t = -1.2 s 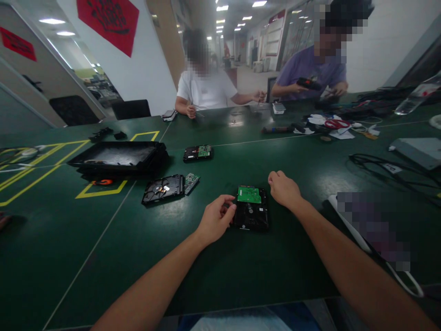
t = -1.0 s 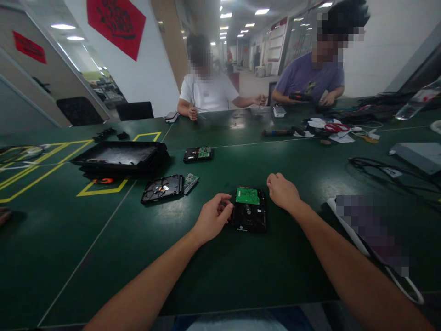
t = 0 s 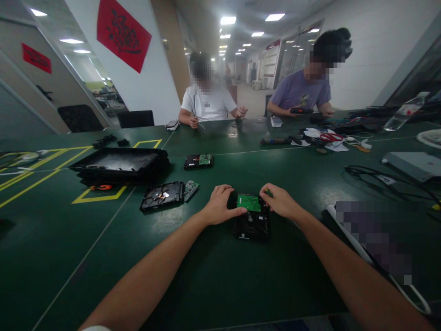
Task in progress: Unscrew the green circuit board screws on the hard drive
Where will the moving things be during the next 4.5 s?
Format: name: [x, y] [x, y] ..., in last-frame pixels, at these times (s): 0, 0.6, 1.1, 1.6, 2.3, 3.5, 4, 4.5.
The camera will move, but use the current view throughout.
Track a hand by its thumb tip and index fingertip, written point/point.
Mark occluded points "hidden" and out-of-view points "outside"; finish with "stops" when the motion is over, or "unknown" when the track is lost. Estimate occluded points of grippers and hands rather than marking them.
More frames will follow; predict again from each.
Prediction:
yellow and black screwdriver: [268, 193] [267, 195] [267, 195] [274, 200] [276, 196] [272, 199] stops
left hand: [245, 211]/[237, 191] [244, 215]/[240, 194] [243, 215]/[239, 194] [242, 212]/[239, 194] [259, 238]/[248, 200] [249, 241]/[260, 215] stops
right hand: [262, 193]/[261, 196] [261, 195]/[260, 197] [262, 196]/[262, 198] [267, 202]/[267, 204] [268, 197]/[267, 198] [261, 203]/[261, 204] stops

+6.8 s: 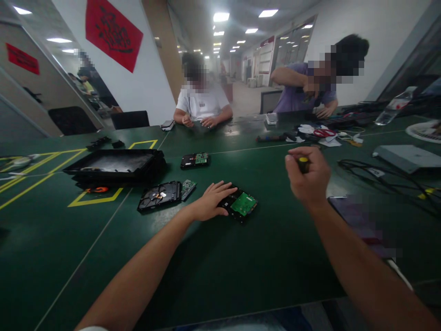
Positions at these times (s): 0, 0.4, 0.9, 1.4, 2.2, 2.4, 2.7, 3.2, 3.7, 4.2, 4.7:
yellow and black screwdriver: hidden [285, 171] [276, 175] [276, 174] [270, 178] [270, 179] [268, 179] stops
left hand: [227, 211]/[237, 188] [255, 213]/[243, 190] [250, 212]/[243, 192] [246, 218]/[244, 193] [245, 215]/[244, 194] stops

